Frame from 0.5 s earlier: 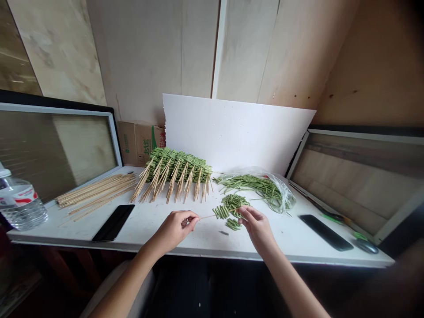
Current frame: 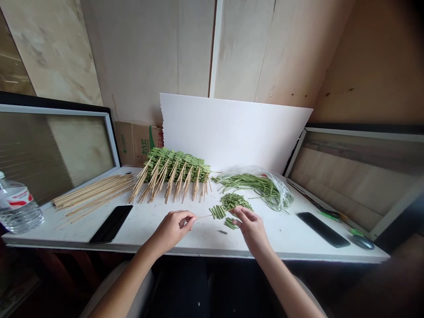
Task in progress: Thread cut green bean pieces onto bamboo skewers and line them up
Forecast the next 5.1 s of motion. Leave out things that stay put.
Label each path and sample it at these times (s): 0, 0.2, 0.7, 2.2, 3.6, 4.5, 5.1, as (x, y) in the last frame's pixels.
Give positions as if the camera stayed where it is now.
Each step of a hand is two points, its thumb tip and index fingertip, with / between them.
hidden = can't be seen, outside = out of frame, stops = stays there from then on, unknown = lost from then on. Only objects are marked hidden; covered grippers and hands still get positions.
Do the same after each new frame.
right hand: (236, 209)/(235, 208) (232, 212)/(231, 212) (225, 221)/(225, 221) (241, 205)/(236, 207) (238, 207)/(235, 208) (236, 210)/(233, 210) (236, 216)/(235, 216)

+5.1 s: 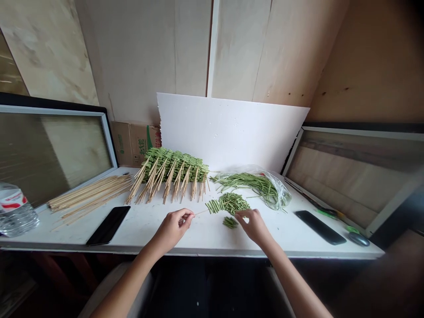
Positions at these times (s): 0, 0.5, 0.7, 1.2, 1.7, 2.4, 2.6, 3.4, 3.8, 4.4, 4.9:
bamboo skewer with green bean pieces: (211, 208) (212, 210) (212, 211) (212, 210) (216, 211) (218, 212) (218, 212) (219, 212) (219, 209) (215, 208) (215, 209)
cut green bean piece: hidden hidden (234, 220) (239, 217) (236, 208) (237, 207) (237, 207) (235, 208) (233, 208) hidden hidden
left hand: (194, 216)/(194, 220) (195, 218)/(195, 221) (195, 218)/(196, 221) (195, 218)/(195, 221) (197, 219)/(198, 222) (199, 221)/(200, 223) (199, 221)/(201, 224) (201, 222)/(202, 225) (200, 219)/(200, 222) (195, 217)/(196, 220) (196, 218)/(196, 220)
right hand: (235, 215)/(234, 215) (236, 222)/(234, 221) (237, 222)/(234, 220) (241, 218)/(236, 217) (244, 203)/(238, 204) (243, 204)/(238, 205) (243, 204)/(240, 206) (240, 206)/(237, 207) (239, 207)/(236, 205) (239, 217)/(238, 217) (241, 206)/(238, 206)

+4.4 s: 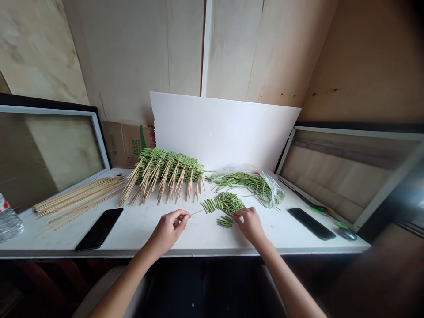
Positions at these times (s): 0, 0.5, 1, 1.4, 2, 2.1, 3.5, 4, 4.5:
right hand: (234, 216)/(233, 216) (235, 205)/(232, 205) (235, 201)/(231, 203) (234, 202)/(230, 203) (234, 203)/(231, 205) (233, 203)/(231, 205) (233, 204)/(230, 204) stops

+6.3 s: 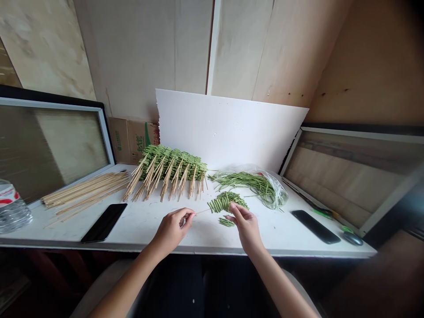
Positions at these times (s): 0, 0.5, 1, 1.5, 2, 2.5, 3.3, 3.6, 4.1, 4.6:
cut green bean piece: hidden (231, 219) (235, 207) (232, 206) (232, 208) (229, 208) hidden hidden hidden hidden
right hand: (233, 205)/(229, 204) (232, 219)/(231, 219) (235, 204)/(232, 205) (236, 203)/(232, 203) (235, 204)/(232, 205) (232, 205)/(228, 207) (233, 212)/(232, 212) (238, 203)/(234, 203) (237, 203)/(233, 203) (234, 205)/(232, 206)

